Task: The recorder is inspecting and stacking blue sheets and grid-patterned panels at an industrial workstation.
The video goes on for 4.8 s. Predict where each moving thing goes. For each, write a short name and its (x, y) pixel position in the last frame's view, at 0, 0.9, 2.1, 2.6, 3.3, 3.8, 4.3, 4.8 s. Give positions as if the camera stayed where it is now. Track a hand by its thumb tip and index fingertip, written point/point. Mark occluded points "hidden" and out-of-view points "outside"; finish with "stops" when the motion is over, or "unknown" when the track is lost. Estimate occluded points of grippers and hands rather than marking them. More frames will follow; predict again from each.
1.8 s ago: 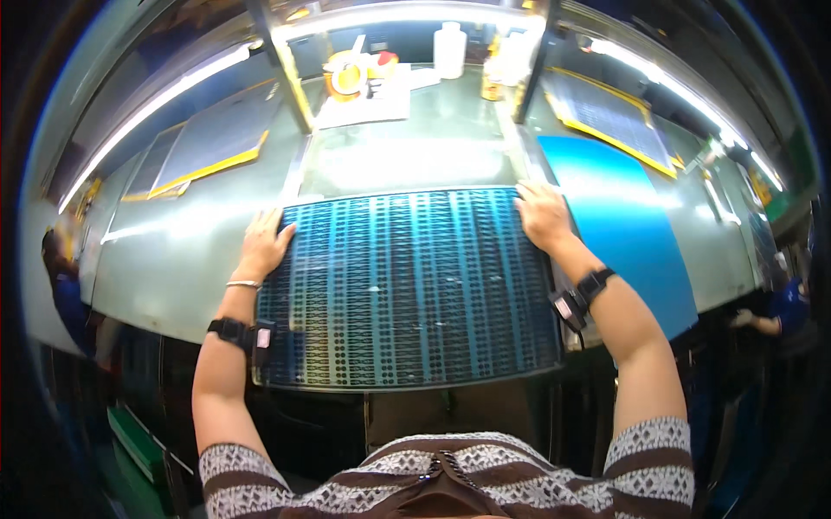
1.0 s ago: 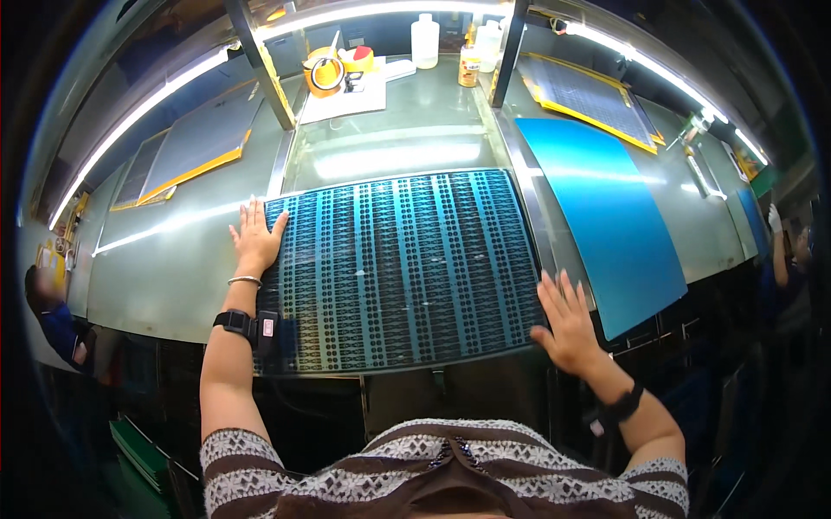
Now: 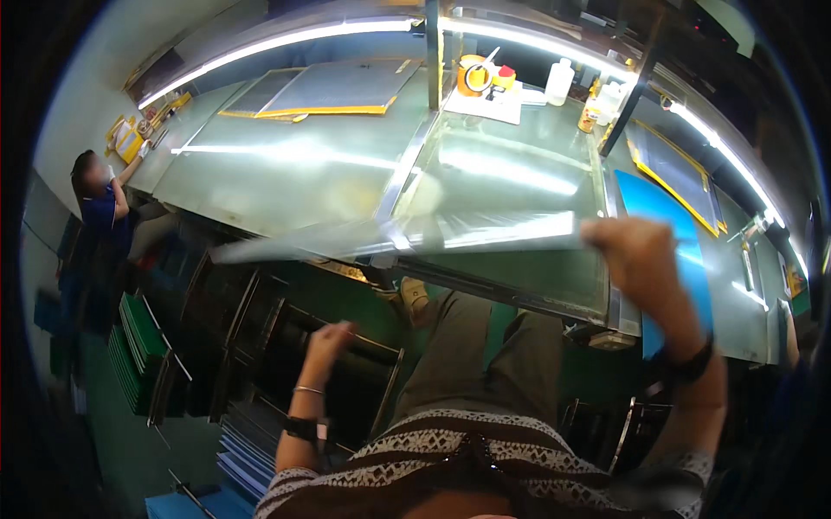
blue panel with grid-patterned face: (415, 236) (509, 258) (445, 262) stops
plain blue sheet: (665, 227) (666, 283) (677, 321) (668, 311) (597, 262) (199, 312) (198, 391) (276, 378)
transparent film with black grid pattern: hidden hidden (681, 323) (670, 312) (600, 216) (283, 174) (494, 224) (546, 240)
left hand: (347, 327)/(351, 328) (450, 310)/(457, 307) (661, 314)/(661, 324) (629, 296)/(649, 316) (566, 272)/(569, 251) (245, 313)/(238, 304) (203, 424)/(194, 419) (283, 392)/(279, 390)
right hand: (602, 243)/(593, 239) (714, 343)/(700, 363) (673, 406)/(678, 387) (638, 395)/(641, 388) (679, 360)/(669, 336) (347, 162)/(334, 148) unknown

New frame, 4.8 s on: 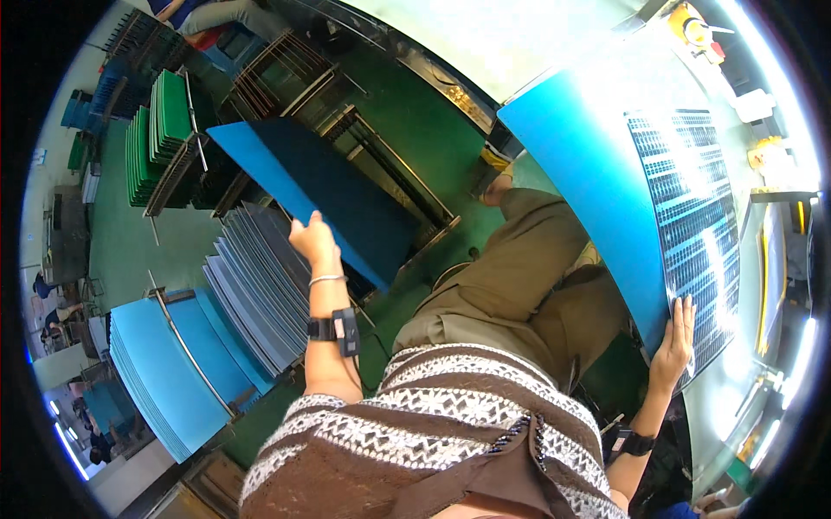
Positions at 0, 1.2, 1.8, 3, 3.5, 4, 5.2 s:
plain blue sheet: (318, 195) (336, 144) (342, 147) (359, 154) (358, 162) (357, 160) (359, 177)
transparent film with black grid pattern: (688, 234) (688, 218) (692, 222) hidden (628, 199) (634, 200) (634, 182)
left hand: (316, 212)/(312, 208) (368, 183)/(360, 177) (373, 180)/(365, 173) (375, 166)/(358, 168) (379, 178)/(375, 183) (377, 177)/(374, 182) (380, 190)/(378, 199)

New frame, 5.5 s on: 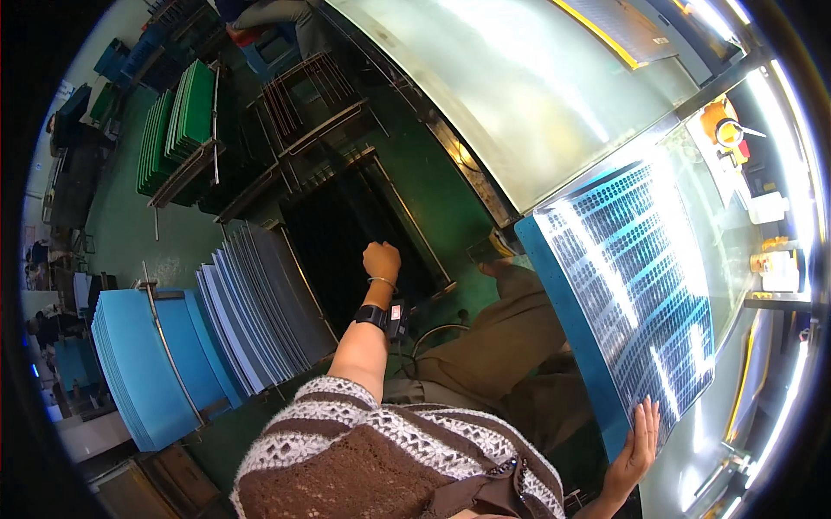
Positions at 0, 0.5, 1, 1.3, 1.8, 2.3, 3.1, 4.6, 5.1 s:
blue panel with grid-patterned face: (604, 305) (604, 305) (604, 305) (608, 307) (613, 296) (612, 301) (610, 303) (610, 299) (616, 291)
transparent film with black grid pattern: (630, 292) (623, 295) (637, 348) (634, 348) (643, 339) (643, 342) (640, 346) (635, 325) (640, 315)
left hand: (385, 241)/(382, 249) (388, 223)/(367, 230) (485, 200)/(483, 200) (485, 196)/(485, 192) (492, 181)/(490, 177) (495, 188)/(496, 180) (495, 185)/(496, 178) (502, 199)/(501, 190) (508, 213)/(513, 198)
right hand: (638, 433)/(639, 408) (617, 435)/(622, 411) (618, 472)/(627, 474) (600, 469)/(589, 474) (609, 459)/(604, 465) (609, 459)/(606, 467) (611, 460)/(607, 467) stops

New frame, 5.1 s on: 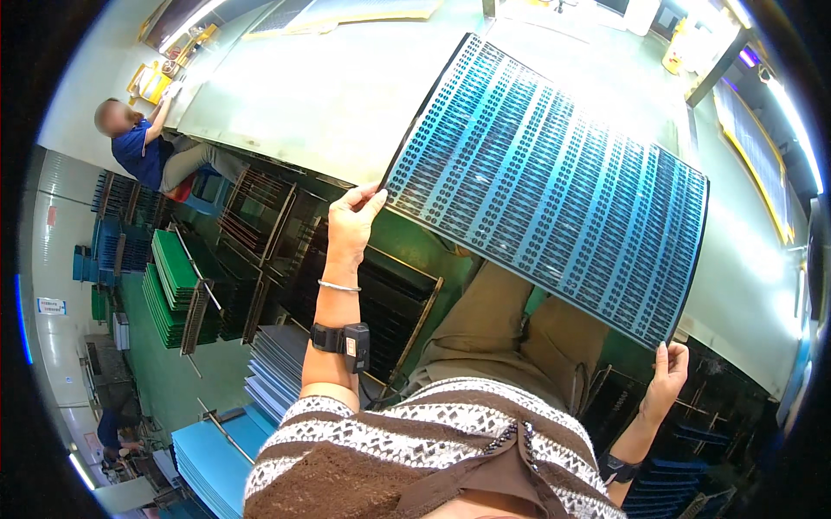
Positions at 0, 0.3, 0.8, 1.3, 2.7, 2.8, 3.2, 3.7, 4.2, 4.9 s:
blue panel with grid-patterned face: (552, 188) (549, 187) (547, 187) (560, 206) (588, 204) (592, 211) (582, 196) (576, 195) (570, 196) (571, 201)
transparent film with black grid pattern: (552, 188) (549, 187) (547, 187) (560, 206) (588, 204) (592, 211) (582, 196) (576, 195) (570, 196) (571, 201)
left hand: (384, 195)/(383, 182) (383, 194)/(382, 181) (383, 197)/(382, 184) (364, 193)/(360, 175) (438, 100)/(431, 86) (444, 91)/(443, 71) (459, 85)/(457, 62) (482, 92)/(464, 64) (494, 84)/(474, 61) (373, 189)/(383, 199)
right hand: (664, 345)/(665, 352) (665, 344)/(666, 353) (664, 345)/(666, 353) (650, 338)/(654, 342) (668, 174)/(674, 172) (672, 182)/(679, 176) (686, 191)/(689, 190) (645, 351)/(662, 329) (651, 330)/(640, 339) (661, 328)/(650, 319)

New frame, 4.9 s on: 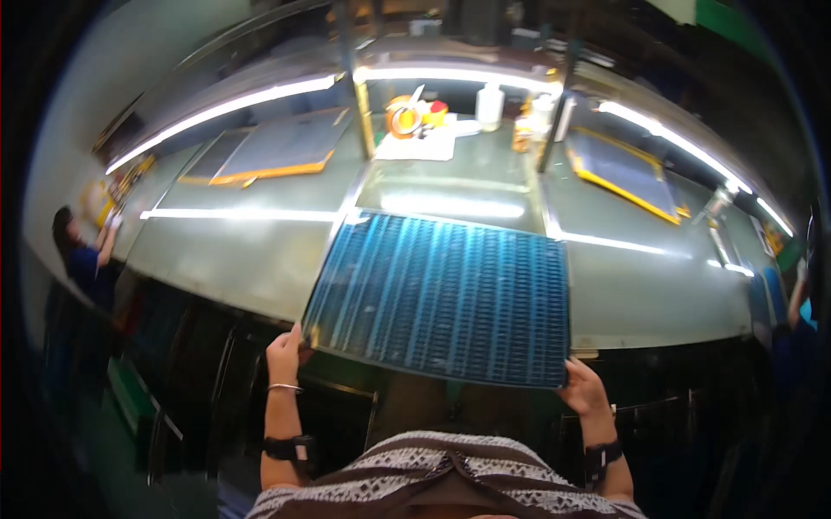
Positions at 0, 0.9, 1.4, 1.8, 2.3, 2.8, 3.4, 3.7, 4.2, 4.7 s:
blue panel with grid-patterned face: (444, 298) (660, 39) hidden hidden hidden hidden hidden hidden hidden hidden
transparent film with black grid pattern: (444, 298) (660, 39) hidden hidden hidden hidden hidden hidden hidden hidden
left hand: (294, 327)/(303, 335) (444, 401)/(449, 395) (421, 404)/(424, 400) (411, 405)/(414, 402) (400, 372)/(400, 372) (403, 367)/(401, 366) (405, 372)/(404, 372) (407, 355)/(407, 357) (390, 348)/(396, 339) (395, 372)/(404, 364)
right hand: (566, 361)/(553, 359) (733, 148)/(731, 138) (646, 40)/(632, 41) (566, 252)/(552, 242) (489, 417)/(490, 417) (493, 404)/(497, 403) (492, 405)/(495, 411) (499, 417)/(503, 416) (543, 430)/(543, 431) (477, 374)/(481, 372)

